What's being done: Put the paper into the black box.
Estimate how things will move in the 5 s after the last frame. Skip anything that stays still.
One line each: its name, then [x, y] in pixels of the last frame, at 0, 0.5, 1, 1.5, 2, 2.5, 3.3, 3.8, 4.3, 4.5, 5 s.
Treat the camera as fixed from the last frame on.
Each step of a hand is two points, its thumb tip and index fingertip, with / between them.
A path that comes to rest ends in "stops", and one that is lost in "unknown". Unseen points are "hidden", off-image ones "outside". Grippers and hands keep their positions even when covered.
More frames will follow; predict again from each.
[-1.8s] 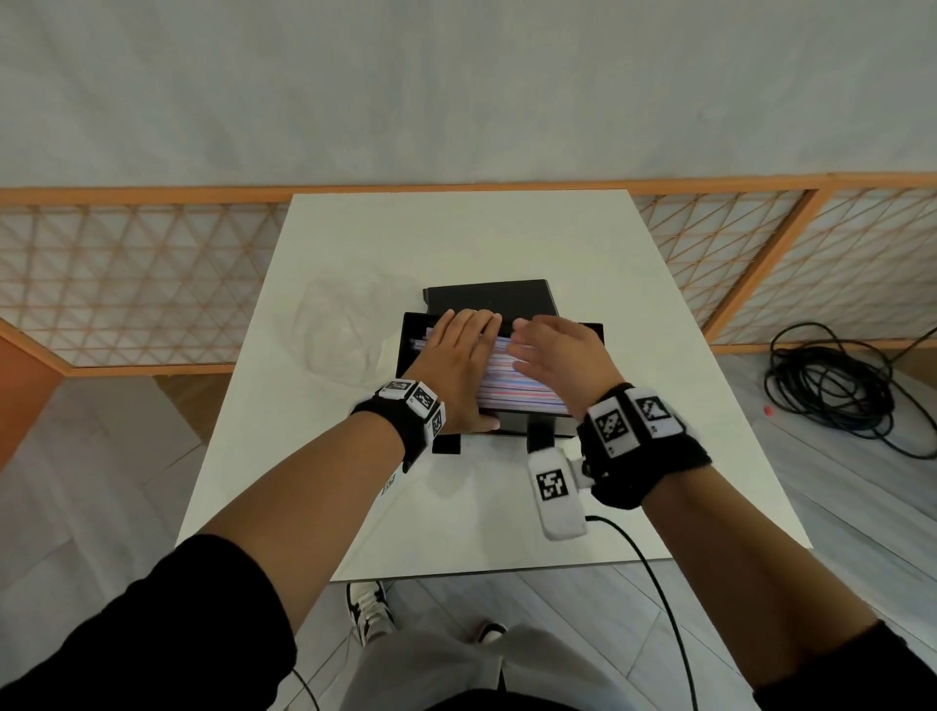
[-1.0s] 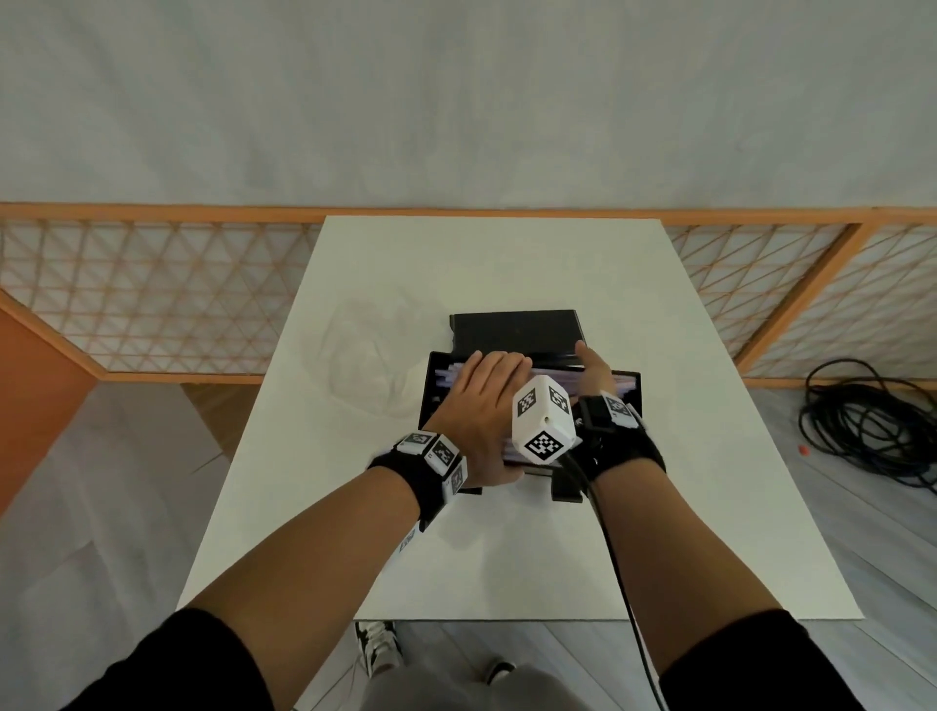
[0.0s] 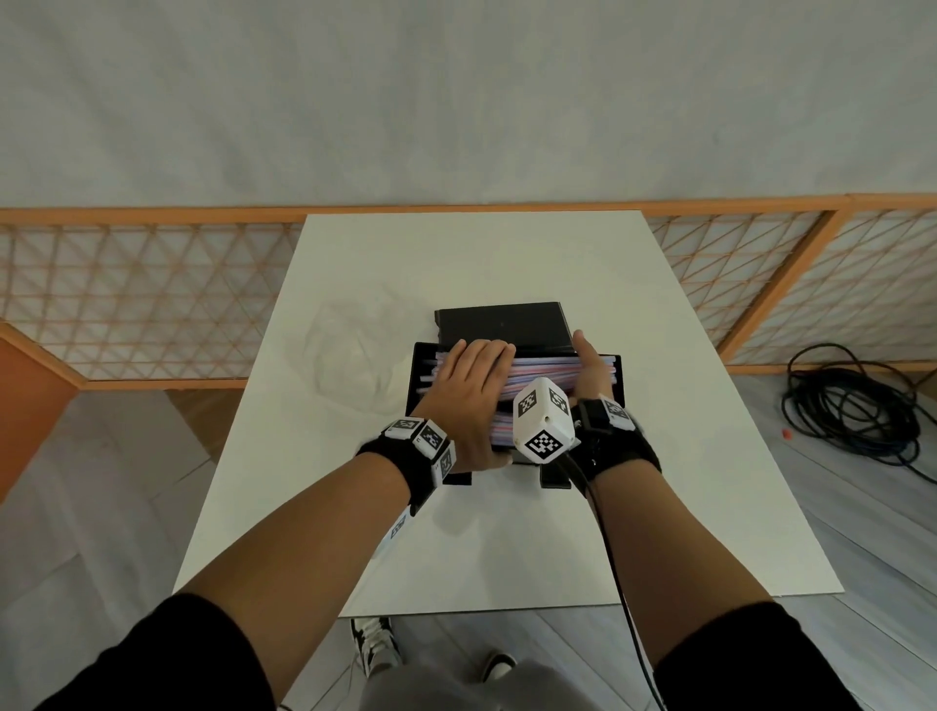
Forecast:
left hand: [513, 453]/[504, 353] [517, 432]/[510, 330] [515, 437]/[509, 334] [515, 443]/[508, 344] [518, 446]/[507, 342] [514, 445]/[505, 344] [509, 444]/[501, 354] [508, 442]/[504, 355] [513, 452]/[505, 356] [512, 454]/[506, 354] [510, 444]/[509, 340]
right hand: [556, 335]/[545, 382] [548, 311]/[556, 340] [546, 364]/[550, 327] [528, 425]/[533, 366] [538, 426]/[533, 360] [537, 428]/[533, 357] [505, 444]/[498, 448] [496, 426]/[494, 405] [486, 430]/[494, 415] [497, 425]/[501, 398] [520, 415]/[519, 411]

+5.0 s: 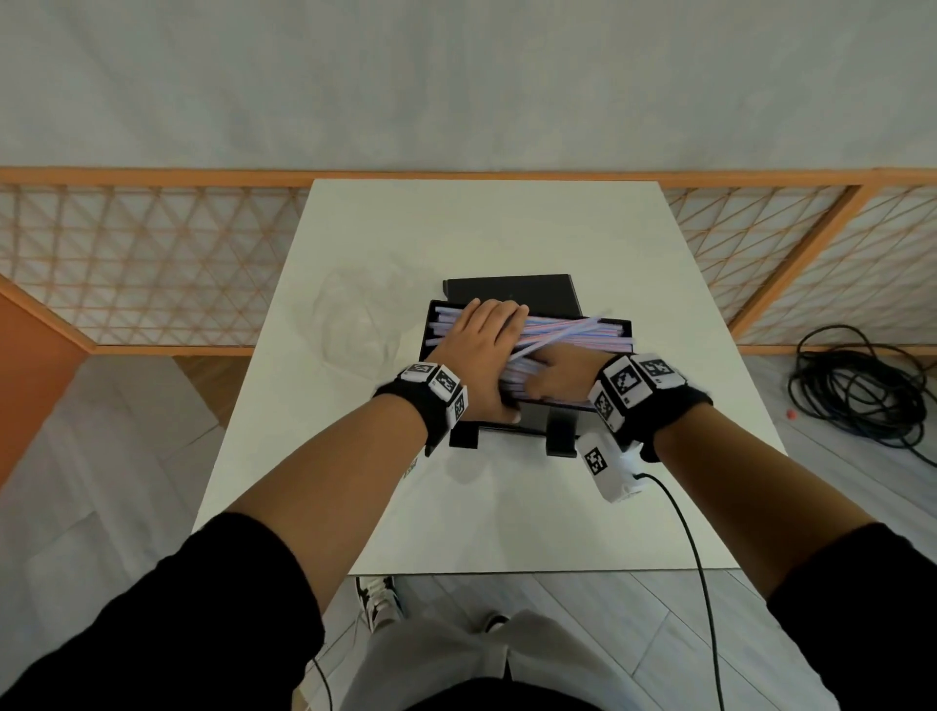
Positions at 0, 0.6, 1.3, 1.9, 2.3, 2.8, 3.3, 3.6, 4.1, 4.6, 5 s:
black box: [527, 369] [527, 369] [527, 369] [527, 369] [527, 369] [497, 368] [541, 343] [543, 373] [543, 383] stops
bundle of striped paper straws: [533, 349] [533, 348] [526, 349] [526, 355] [528, 358] [497, 356] [541, 331] [543, 362] [544, 364] [546, 371] [545, 374]
left hand: [517, 414]/[519, 311] [522, 405]/[516, 302] [532, 407]/[514, 300] [530, 409]/[505, 303] [538, 382]/[500, 289] [399, 306]/[436, 327] [431, 282]/[475, 305] [492, 324]/[439, 308] [556, 417]/[527, 306] [556, 429]/[527, 316] [555, 431]/[528, 317]
right hand: [527, 386]/[526, 382] [592, 308]/[574, 288] [550, 364]/[552, 321] [565, 366]/[556, 325] [557, 343]/[577, 289] [551, 371]/[581, 346] [603, 251]/[609, 291] [611, 347]/[643, 338] [572, 367]/[573, 351] [569, 390]/[564, 371] [571, 385]/[563, 345]

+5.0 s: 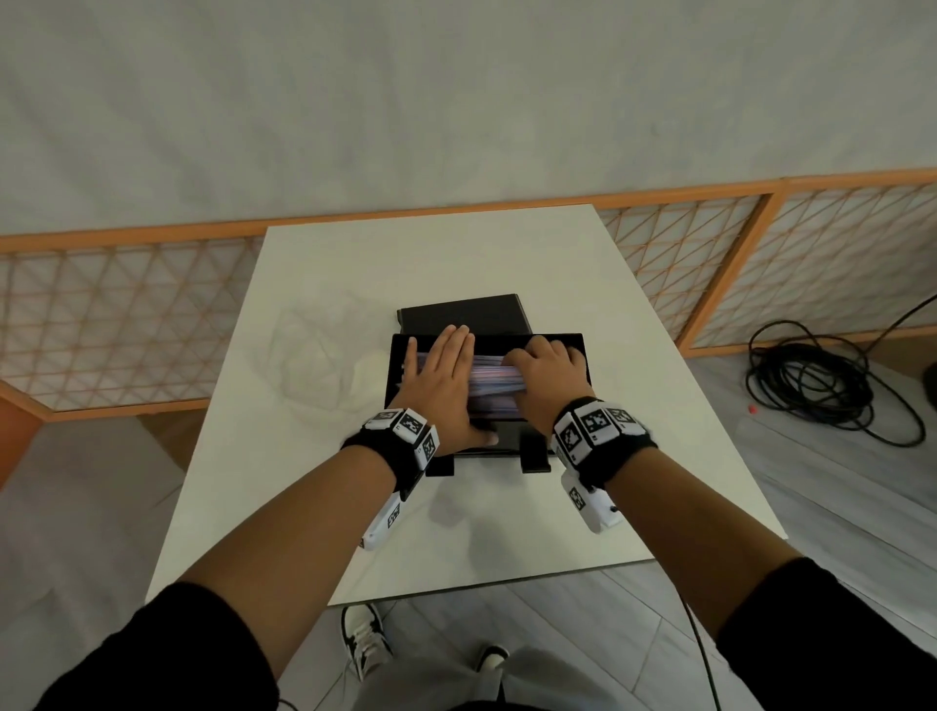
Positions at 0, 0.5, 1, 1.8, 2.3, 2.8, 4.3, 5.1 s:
left hand: [504, 437]/[468, 333] [502, 435]/[467, 335] [509, 435]/[466, 354] [491, 408]/[465, 354] [490, 388]/[468, 324] [506, 422]/[467, 331] [507, 432]/[468, 334] [498, 369]/[459, 315]
right hand: [516, 393]/[506, 356] [505, 393]/[496, 341] [512, 345]/[492, 372] [497, 321]/[493, 359] [502, 311]/[504, 349] [495, 334]/[493, 320] [513, 408]/[505, 354] [506, 359]/[504, 336]

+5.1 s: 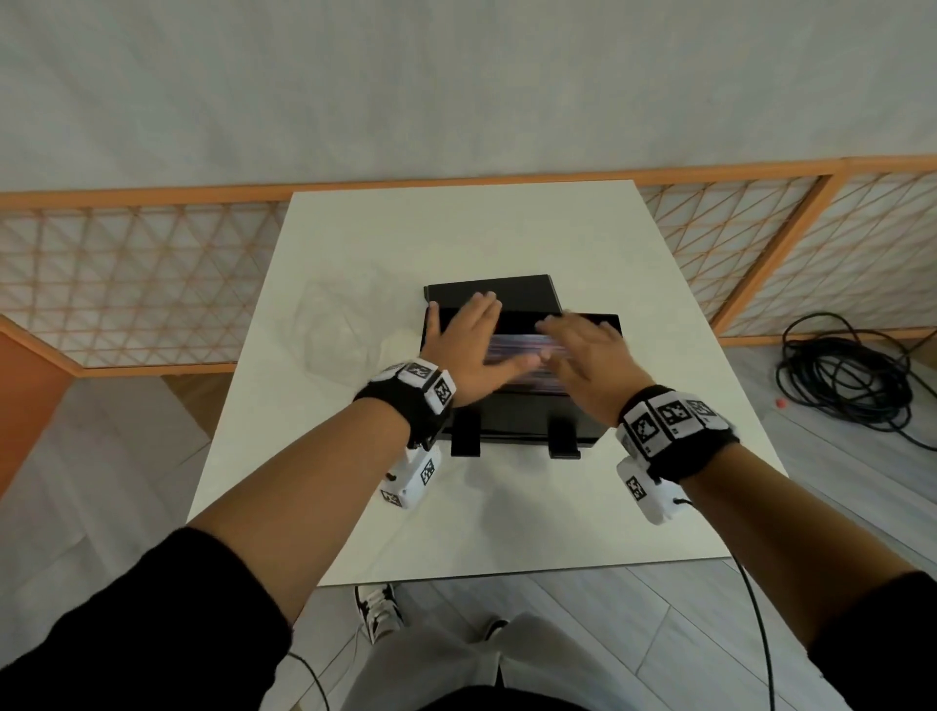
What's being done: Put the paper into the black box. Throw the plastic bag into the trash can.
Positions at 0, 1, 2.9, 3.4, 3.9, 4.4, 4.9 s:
black box: [520, 377] [520, 334] [518, 351] stops
bundle of striped paper straws: [520, 361] [511, 323] [520, 346] [511, 345] stops
clear plastic bag: [353, 328] [353, 328] [353, 328] [353, 328] [353, 328] [396, 250] [458, 249]
left hand: [534, 358]/[493, 298] [376, 253]/[458, 286] unknown
right hand: [543, 348]/[540, 323] [644, 259]/[581, 291] [607, 328]/[589, 303] [532, 336]/[544, 320] [524, 344]/[530, 304] [492, 344]/[516, 275] [482, 269]/[484, 249]

